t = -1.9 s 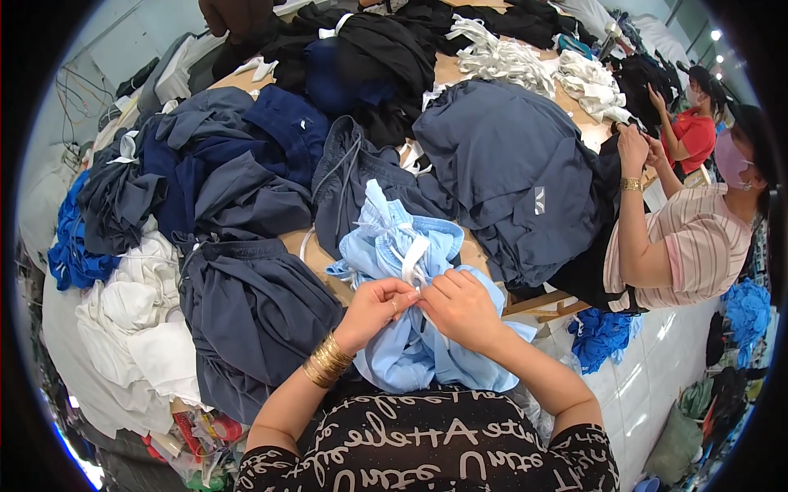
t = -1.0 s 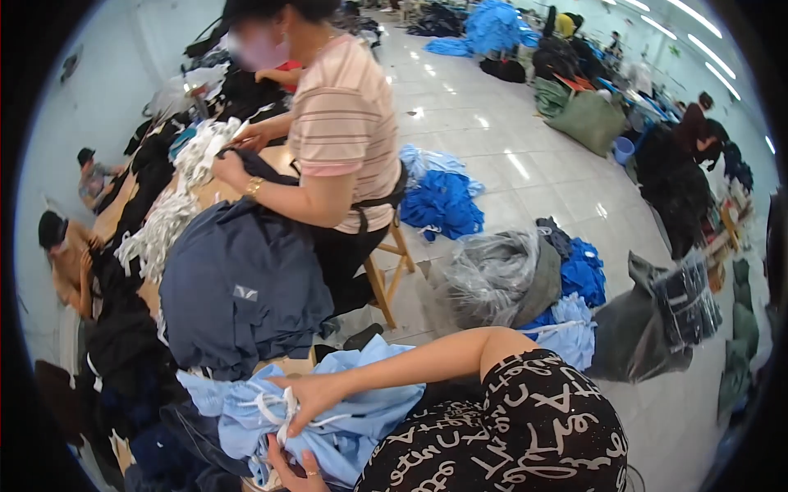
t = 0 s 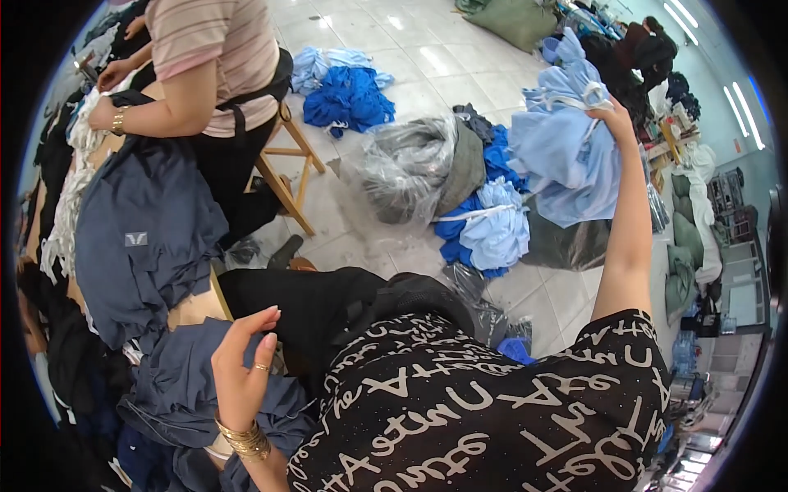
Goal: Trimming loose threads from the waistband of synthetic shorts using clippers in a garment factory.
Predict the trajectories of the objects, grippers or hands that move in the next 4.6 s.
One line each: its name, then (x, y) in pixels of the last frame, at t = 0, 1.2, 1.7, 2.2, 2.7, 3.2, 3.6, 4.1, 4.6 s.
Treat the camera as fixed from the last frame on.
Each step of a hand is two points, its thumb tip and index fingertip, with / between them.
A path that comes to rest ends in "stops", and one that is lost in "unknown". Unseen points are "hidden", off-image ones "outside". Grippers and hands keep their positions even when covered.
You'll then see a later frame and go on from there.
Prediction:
grey-blue shorts with elastic waistband: (191, 381) (191, 381) (191, 381) (196, 395) (206, 427) (202, 403) (221, 376) (200, 400) (189, 420)
red-handled thread clippers: hidden hidden hidden hidden (172, 359) (191, 314) (199, 322) (163, 293) (193, 407)
left hand: (274, 338)/(273, 313) (251, 420)/(238, 409) (249, 437)/(239, 430) (231, 485)/(226, 478) (232, 436)/(228, 437) (217, 411)/(216, 403) (142, 368)/(146, 386) (156, 408)/(142, 394) (169, 441)/(154, 429)
right hand: (595, 116)/(600, 98) (232, 257)/(221, 255) (188, 337)/(177, 333) (203, 334)/(192, 336) (253, 427)/(236, 429) (202, 305)/(204, 302) (194, 307)/(198, 314) (168, 308)/(164, 310) (206, 415)/(189, 403)

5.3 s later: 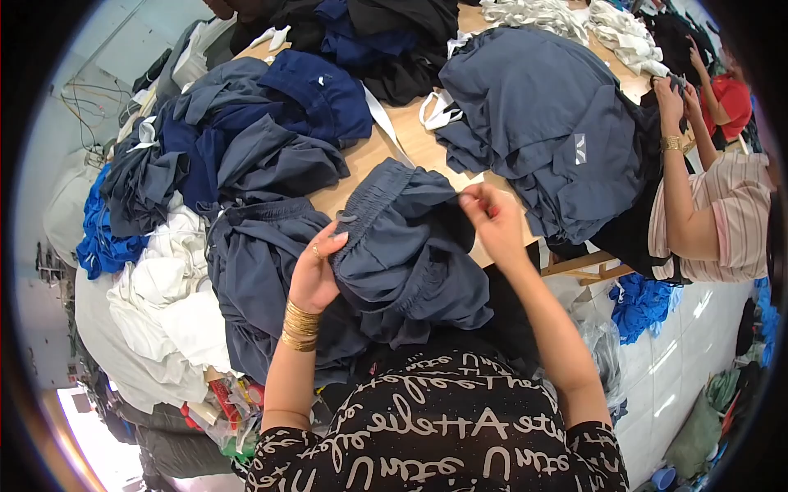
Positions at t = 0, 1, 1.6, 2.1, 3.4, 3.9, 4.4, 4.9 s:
grey-blue shorts with elastic waistband: (409, 252) (476, 258) (460, 272) (463, 276) (491, 273) (526, 298) (494, 271) (486, 279)
red-handled thread clippers: (484, 207) (550, 200) (503, 244) (510, 234) (563, 275) (595, 322) (573, 339) (530, 356)
left hand: (345, 240)/(361, 212) (447, 227)/(455, 237) (450, 254)/(456, 235) (464, 260)/(456, 250) (469, 259)/(469, 285) (506, 309)/(523, 326) (477, 263)/(484, 241) (471, 285)/(473, 242)
right hand: (463, 198)/(464, 198) (503, 205)/(507, 184) (477, 228)/(487, 229) (475, 224)/(489, 227) (531, 269)/(520, 250) (561, 285)/(565, 265) (549, 317)/(554, 297) (513, 340)/(516, 322)

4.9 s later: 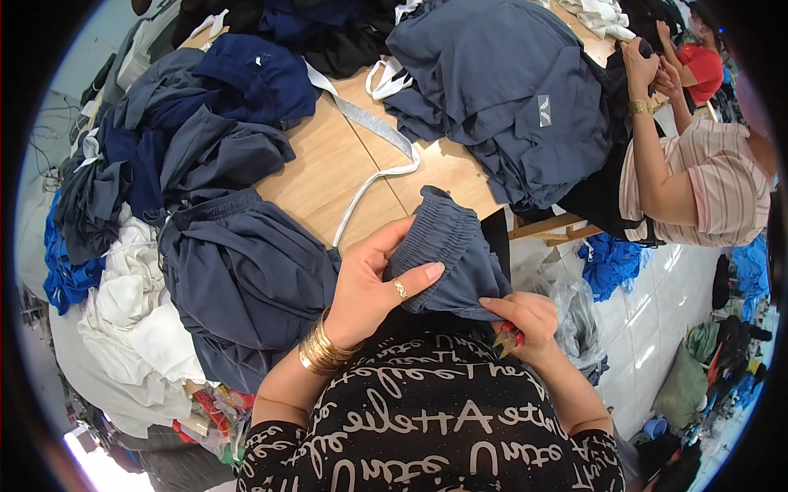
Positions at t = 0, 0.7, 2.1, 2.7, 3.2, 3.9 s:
grey-blue shorts with elastic waistband: (452, 258) (455, 266) (459, 262) (432, 270) (430, 270) (433, 264)
red-handled thread clippers: (508, 338) (519, 326) (555, 217) (482, 282) (469, 303) (464, 289)
left hand: (437, 270)/(434, 221) (445, 270)/(441, 218) (435, 265)/(444, 276) (433, 277)/(439, 279) (435, 281)/(429, 287) (435, 267)/(427, 282)
right hand: (488, 320)/(489, 301) (485, 318)/(491, 297) (514, 210)/(514, 223) (492, 285)/(492, 290) (478, 308)/(473, 297) (477, 300)/(476, 286)

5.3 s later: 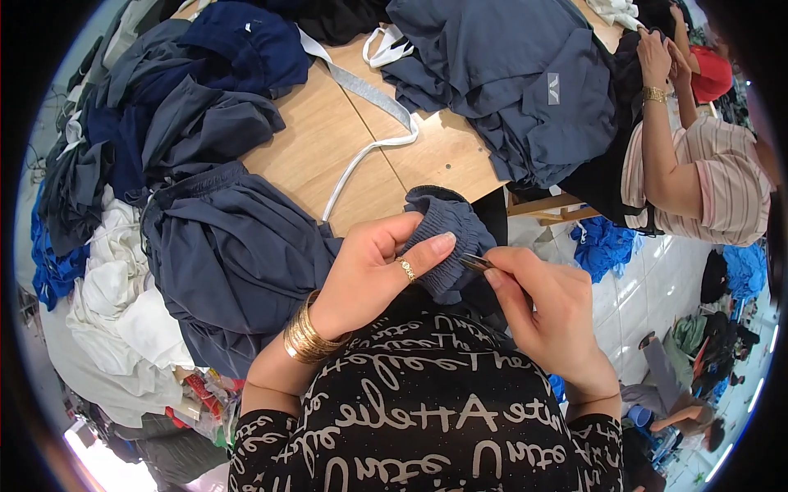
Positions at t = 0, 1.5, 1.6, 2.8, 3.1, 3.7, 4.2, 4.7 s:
red-handled thread clippers: (483, 264) (497, 271) (498, 270) (505, 271) (506, 272) (497, 263) (498, 265) (485, 266)
left hand: (448, 239)/(457, 241) (457, 266)/(461, 249) (455, 265)/(460, 250) (456, 268)/(456, 256) (454, 270)/(451, 261) (450, 265)/(454, 251) (452, 268)/(455, 254) (445, 263)/(452, 249)
right hand: (495, 279)/(495, 264) (496, 279)/(508, 276) (496, 279)/(509, 276) (499, 278)/(510, 273) (499, 277)/(511, 273) (485, 273)/(489, 280) (488, 278)/(495, 278) (480, 260)/(483, 279)

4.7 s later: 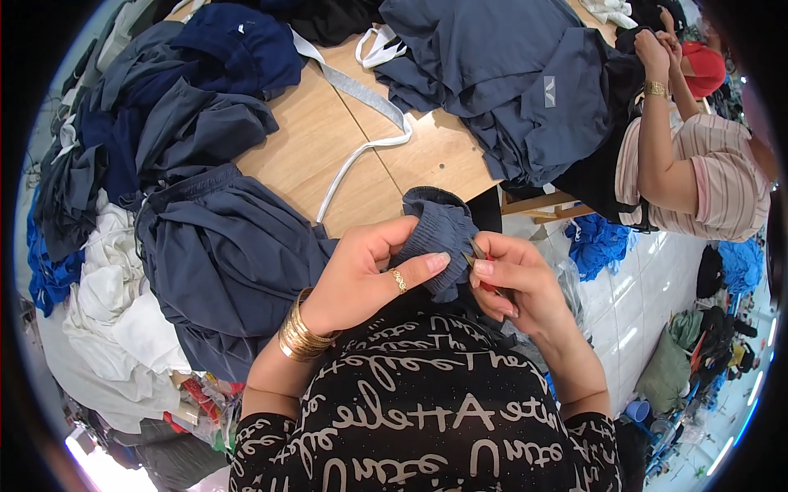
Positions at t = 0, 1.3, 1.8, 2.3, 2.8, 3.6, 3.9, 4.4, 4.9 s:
grey-blue shorts with elastic waistband: (440, 240) (437, 243) (442, 245) (444, 247) (453, 253) (444, 264) (449, 270) (442, 270) (437, 276)
red-handled thread clippers: (480, 264) (474, 272) (478, 275) (480, 279) (546, 239) (523, 265) (497, 275) (488, 274) (478, 273)
left hand: (441, 262)/(448, 248) (453, 269)/(444, 260) (455, 277)/(461, 262) (453, 282)/(457, 265) (454, 293)/(461, 274) (452, 316)/(446, 285) (441, 304)/(439, 278) (429, 260)/(414, 242) (444, 265)/(413, 252)
right hand: (476, 259)/(479, 278) (471, 245)/(478, 282) (475, 249)/(483, 291) (481, 255)/(484, 298) (552, 220)/(536, 276) (477, 294)/(486, 270) (471, 309)/(459, 258) (479, 314)/(485, 316) (469, 286)/(485, 267)

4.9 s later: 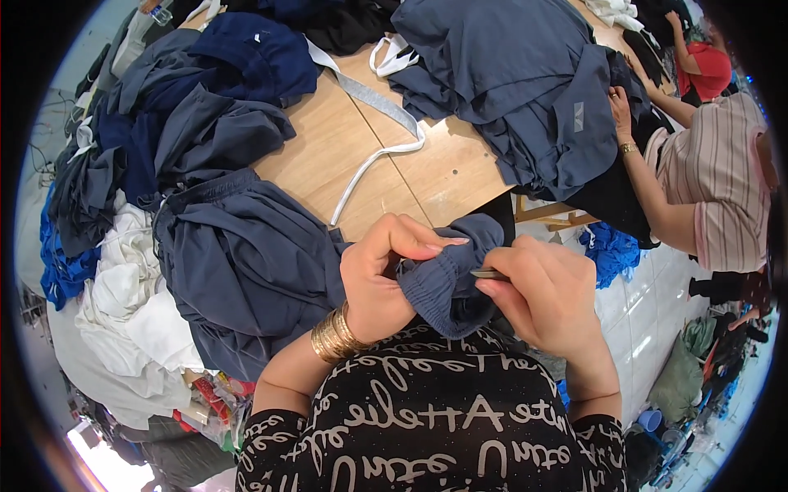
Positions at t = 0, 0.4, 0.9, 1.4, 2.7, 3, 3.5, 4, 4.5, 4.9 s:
grey-blue shorts with elastic waistband: (449, 277) (450, 281) (451, 279) (453, 279) (453, 260) (454, 242) (461, 242) (446, 240) (443, 282) (439, 283)
red-handled thread clippers: (489, 274) (477, 270) (476, 269) (475, 270) (533, 218) (539, 266) (469, 293) (502, 248) (465, 235) hidden
left hand: (456, 266)/(426, 253) (459, 271)/(434, 260) (460, 269)/(435, 259) (463, 273)/(435, 259) (455, 261)/(468, 258) (454, 251)/(464, 247) (445, 241)/(444, 240) (440, 235)/(441, 224) (417, 267)/(414, 256) (421, 268)/(420, 251)
right hand: (480, 287)/(495, 268) (478, 280)/(491, 266) (476, 279)/(491, 266) (471, 280)/(491, 271) (512, 235)/(526, 210) (496, 268)/(507, 234) (478, 288)/(471, 272) (473, 257)/(486, 224) (442, 287)/(452, 246) (443, 302)/(456, 270)

